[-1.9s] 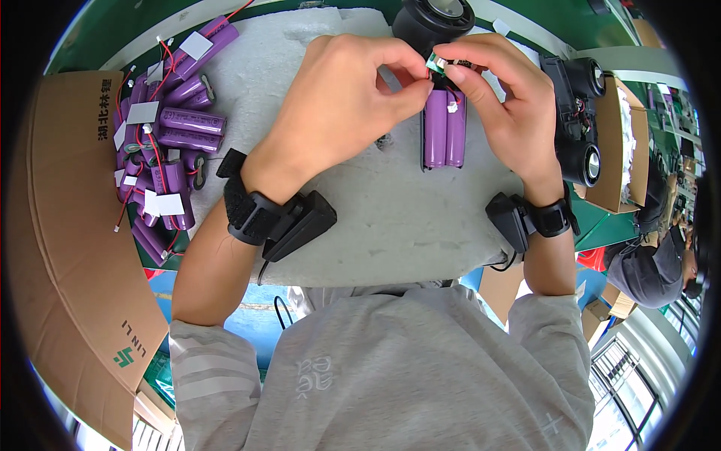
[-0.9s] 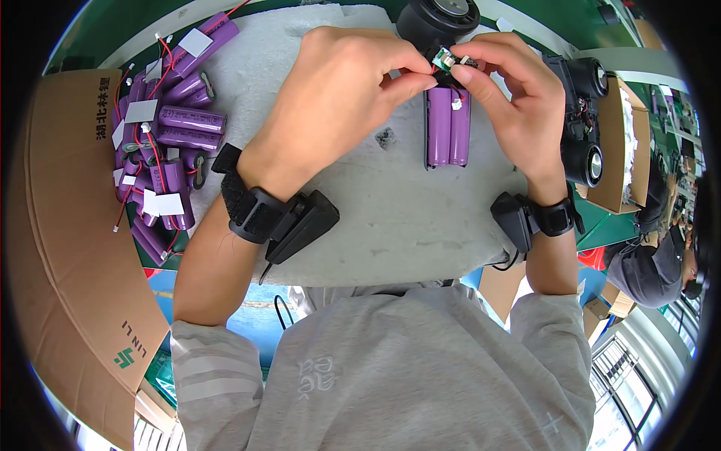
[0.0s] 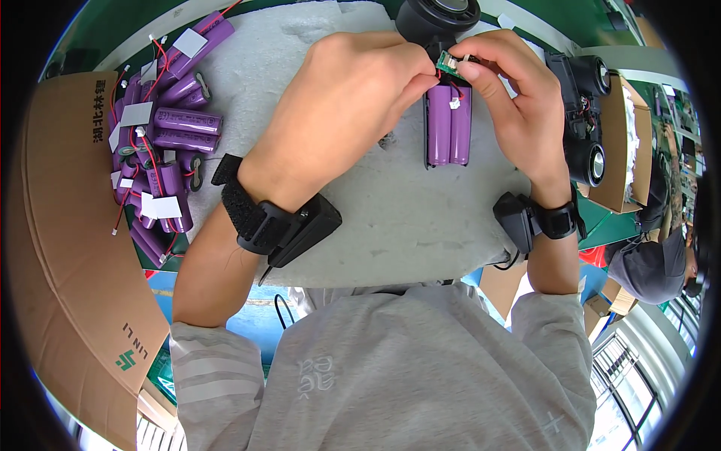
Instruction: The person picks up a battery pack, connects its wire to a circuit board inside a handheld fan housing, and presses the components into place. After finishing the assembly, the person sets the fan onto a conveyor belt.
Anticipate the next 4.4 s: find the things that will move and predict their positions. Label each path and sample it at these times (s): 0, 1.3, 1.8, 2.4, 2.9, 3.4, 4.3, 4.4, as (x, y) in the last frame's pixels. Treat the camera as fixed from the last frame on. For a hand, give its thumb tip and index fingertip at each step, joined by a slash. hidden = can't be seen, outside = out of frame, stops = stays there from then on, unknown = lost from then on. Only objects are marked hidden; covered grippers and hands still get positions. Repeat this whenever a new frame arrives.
small green circuit board: (451, 63) (444, 72) (447, 67) (444, 76) (444, 77) (450, 72) (442, 74) (442, 74)
left hand: (420, 85)/(419, 70) (425, 80)/(433, 56) (437, 81)/(443, 56) (435, 78)/(445, 56) (432, 81)/(446, 61) (437, 78)/(444, 63) (437, 91)/(444, 68) (436, 92)/(444, 69)
right hand: (465, 67)/(457, 51) (458, 71)/(450, 57) (463, 70)/(452, 54) (458, 75)/(449, 63) (458, 77)/(448, 63) (469, 80)/(462, 52) (466, 89)/(458, 58) (466, 89)/(458, 59)

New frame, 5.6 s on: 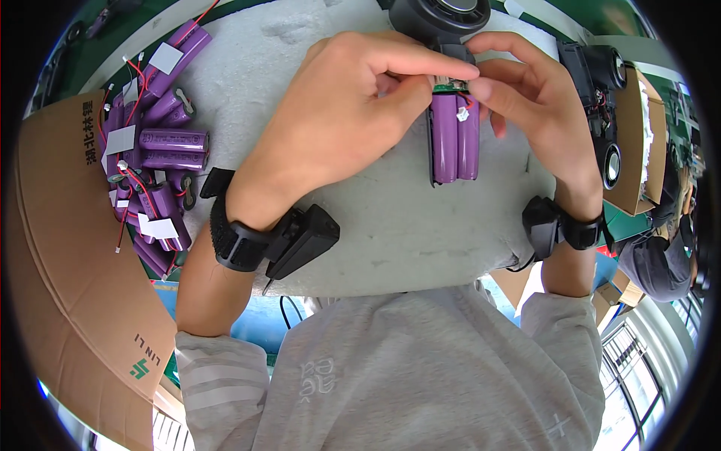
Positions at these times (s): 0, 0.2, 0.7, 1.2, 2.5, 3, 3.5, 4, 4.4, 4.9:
black handheld fan housing with purple battery pack: (451, 86) (451, 91) (441, 77) (430, 80) (436, 83) stops
left hand: (414, 90)/(459, 75) (419, 95)/(454, 81) (437, 92)/(460, 61) (425, 91)/(442, 61) (422, 81)/(450, 72) (406, 98)/(448, 75) (401, 97)/(450, 73) (427, 103)/(460, 77) (432, 101)/(462, 77) (425, 98)/(463, 78)
right hand: (476, 85)/(470, 51) (479, 86)/(471, 57) (484, 93)/(488, 58) (468, 87)/(489, 72) (444, 119)/(444, 103) (453, 116)/(451, 100) (445, 119)/(447, 107) (453, 105)/(467, 105) (451, 114)/(459, 112) (451, 113)/(459, 106)

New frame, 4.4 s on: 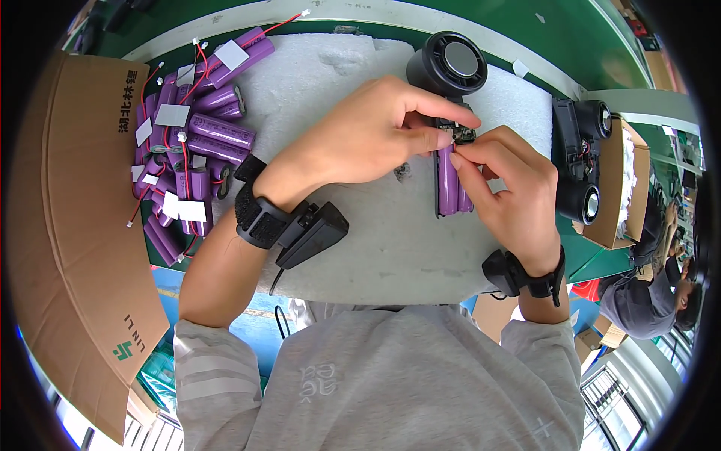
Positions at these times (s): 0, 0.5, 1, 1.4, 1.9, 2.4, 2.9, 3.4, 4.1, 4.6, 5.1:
black handheld fan housing with purple battery pack: (453, 129) (453, 128) (458, 136) (458, 137) (463, 138) (464, 138) (461, 137) (461, 138) (459, 141) stops
small green circuit board: (455, 131) (454, 131) (460, 140) (461, 140) (466, 141) (466, 139) (466, 142) (466, 142) (462, 148) stops
left hand: (445, 141)/(470, 124) (440, 138)/(471, 125) (441, 152)/(474, 134) (442, 156)/(477, 133) (437, 156)/(473, 135) (445, 156)/(477, 134) (445, 157)/(477, 135) (439, 156)/(471, 136) (450, 157)/(474, 137) (446, 160)/(471, 143) (441, 158)/(469, 142)
right hand: (458, 154)/(465, 152) (458, 152)/(466, 147) (466, 156)/(472, 152) (464, 163)/(471, 165) (467, 158)/(474, 165) (470, 158)/(475, 163) (467, 161)/(473, 164) (466, 158)/(478, 165) (469, 166)/(477, 166) (465, 172)/(473, 171) (467, 172)/(475, 170)

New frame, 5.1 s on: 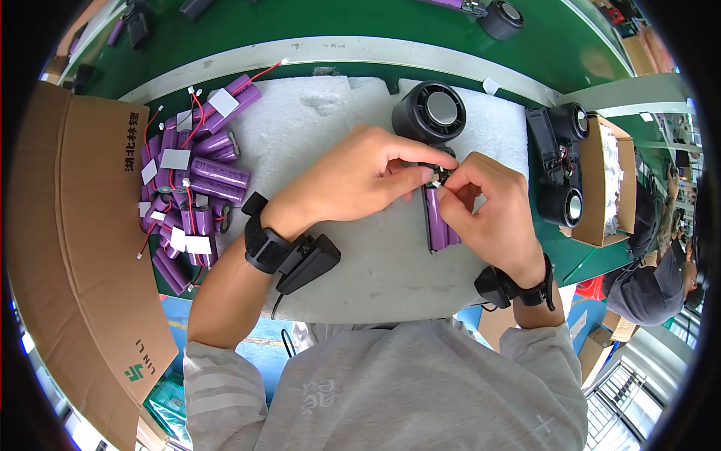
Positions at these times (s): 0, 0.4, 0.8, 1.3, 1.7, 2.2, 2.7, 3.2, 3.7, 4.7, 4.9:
right hand: (445, 194)/(452, 192) (449, 195)/(458, 196) (449, 195)/(456, 193) (449, 190)/(456, 191) (449, 190)/(457, 191) (457, 182)/(466, 166) (451, 192)/(458, 181) (456, 197)/(459, 191) (463, 192)/(464, 185) (453, 180)/(455, 162) (453, 178)/(457, 165)

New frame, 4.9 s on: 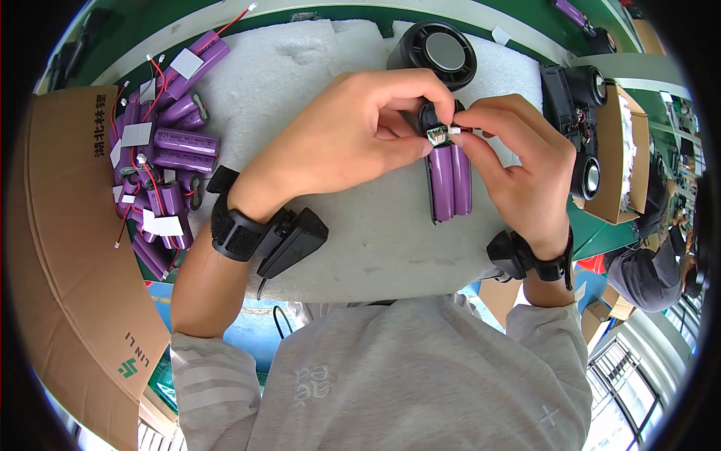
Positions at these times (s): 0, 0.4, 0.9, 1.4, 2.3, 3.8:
small green circuit board: (440, 134) (442, 133) (440, 124) (435, 120) stops
left hand: (420, 153)/(450, 120) (420, 147)/(455, 111) (416, 145)/(447, 113) (414, 143)/(437, 107) (414, 144)/(431, 111) (421, 152)/(423, 120)
right hand: (462, 135)/(467, 119) (464, 137)/(473, 122) (459, 155)/(461, 142) (450, 143)/(468, 144) (448, 147)/(476, 158) (448, 154)/(475, 171)

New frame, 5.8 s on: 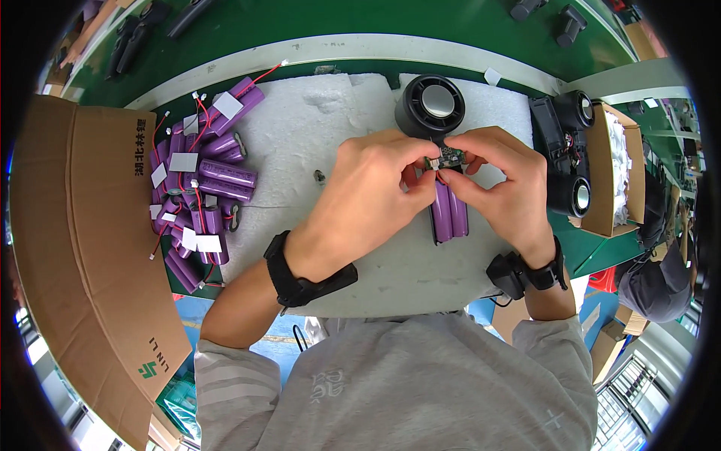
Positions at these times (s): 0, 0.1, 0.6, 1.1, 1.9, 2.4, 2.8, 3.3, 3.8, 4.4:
small green circuit board: (446, 158) (447, 155) (449, 157) (441, 164) (441, 179) (443, 176) (441, 179) (445, 173) (440, 168) (438, 169)
left hand: (422, 176)/(433, 152) (424, 173)/(435, 149) (424, 174)/(436, 152) (417, 182)/(434, 156) (413, 178)/(416, 167) (422, 188)/(421, 177) (416, 184)/(414, 175) (408, 187)/(416, 177) (424, 180)/(420, 163) (422, 178)/(424, 164)
right hand: (449, 174)/(451, 138) (449, 173)/(451, 137) (448, 173)/(450, 141) (458, 170)/(457, 152) (456, 187)/(459, 172) (461, 187)/(461, 173) (460, 181)/(448, 173) (460, 180)/(453, 165) (457, 174)/(450, 155) (456, 174)/(450, 154)

